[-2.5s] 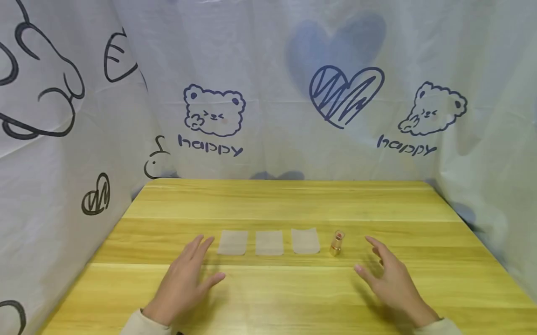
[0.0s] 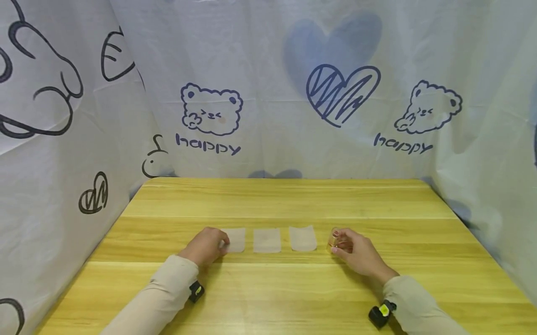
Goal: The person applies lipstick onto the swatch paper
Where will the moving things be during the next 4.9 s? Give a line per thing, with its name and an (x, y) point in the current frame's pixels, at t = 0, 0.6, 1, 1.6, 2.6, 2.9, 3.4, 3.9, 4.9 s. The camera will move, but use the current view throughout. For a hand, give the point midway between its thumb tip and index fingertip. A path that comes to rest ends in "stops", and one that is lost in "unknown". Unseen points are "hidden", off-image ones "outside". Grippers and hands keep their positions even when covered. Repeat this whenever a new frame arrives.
red lipstick tube: (334, 243) (334, 243) (333, 243) (333, 240) (321, 239) (316, 241) (303, 246) (294, 248) (294, 249)
clear lipstick cap: (335, 235) (335, 235) (334, 235) (331, 232) (308, 235) (303, 237) (290, 245) (280, 250) (276, 250)
left hand: (228, 245) (229, 245) (228, 245) (238, 236) (262, 236) (268, 238) (275, 243) (279, 249) (277, 250)
right hand: (328, 238) (328, 238) (327, 237) (325, 234) (309, 236) (305, 237) (294, 242) (287, 244) (287, 247)

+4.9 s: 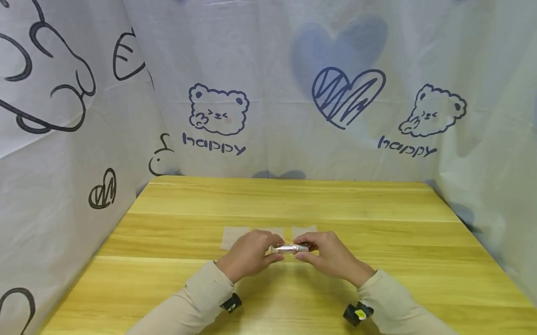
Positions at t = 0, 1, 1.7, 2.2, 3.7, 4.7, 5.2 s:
red lipstick tube: (298, 248) (305, 246) (313, 243) (317, 242) (316, 244) (307, 241) (300, 234)
clear lipstick cap: (280, 248) (273, 247) (272, 248) (269, 252) (264, 270) (264, 274) (264, 274)
left hand: (280, 248) (273, 245) (271, 248) (269, 254) (263, 271) (274, 251) (282, 233)
right hand: (291, 246) (299, 244) (309, 240) (311, 241) (310, 241) (302, 240) (296, 234)

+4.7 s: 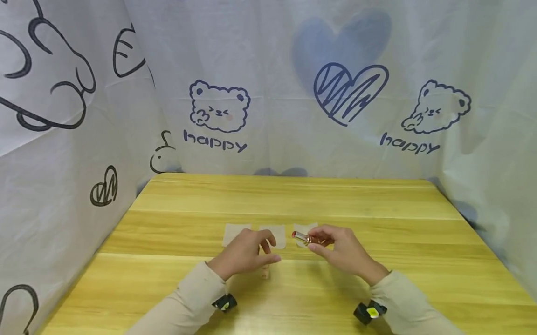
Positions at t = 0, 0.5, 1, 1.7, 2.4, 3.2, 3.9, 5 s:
red lipstick tube: (309, 239) (301, 232) (295, 233) (292, 231) (292, 230) (290, 227) stops
left hand: (276, 249) (284, 231) (283, 223) (281, 220) (284, 219) (282, 217) stops
right hand: (304, 237) (297, 232) (291, 233) (289, 233) (292, 226) stops

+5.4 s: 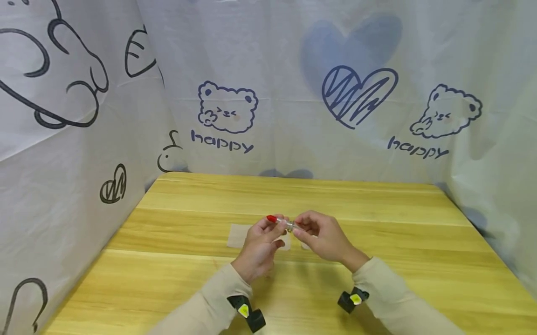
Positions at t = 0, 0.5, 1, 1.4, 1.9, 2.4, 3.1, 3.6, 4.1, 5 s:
red lipstick tube: (290, 225) (288, 214) (287, 212) (282, 213) (275, 216) (268, 220) (259, 222) stops
left hand: (283, 216) (265, 214) (251, 215) (245, 219) (236, 229) (235, 235) stops
right hand: (290, 224) (288, 216) (286, 212) (281, 212) (275, 215) (267, 219) (257, 219) stops

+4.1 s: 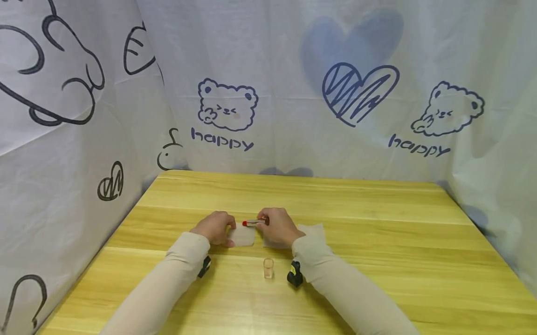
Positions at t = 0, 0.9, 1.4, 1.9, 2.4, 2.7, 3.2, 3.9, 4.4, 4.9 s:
red lipstick tube: (258, 221) (257, 223) (256, 227) (254, 230) (254, 234) (253, 237) (254, 238) (256, 234) (263, 228) (274, 224)
right hand: (256, 219) (256, 221) (254, 224) (254, 226) (253, 230) (253, 234) (253, 235) (256, 230) (262, 224) (273, 221)

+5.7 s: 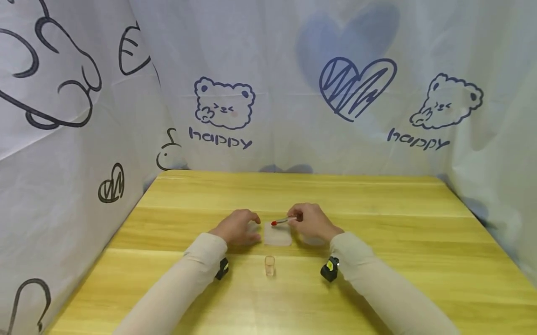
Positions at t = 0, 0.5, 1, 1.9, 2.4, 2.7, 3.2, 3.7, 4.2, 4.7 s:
red lipstick tube: (287, 220) (290, 220) (291, 220) (291, 222) (291, 224) (291, 225) (291, 226) (291, 229) (291, 233) (291, 236)
left hand: (260, 228) (267, 229) stops
right hand: (285, 217) (289, 217) (289, 217) (288, 219) (288, 222) (288, 223) (289, 224) (289, 226) (289, 231) (289, 233)

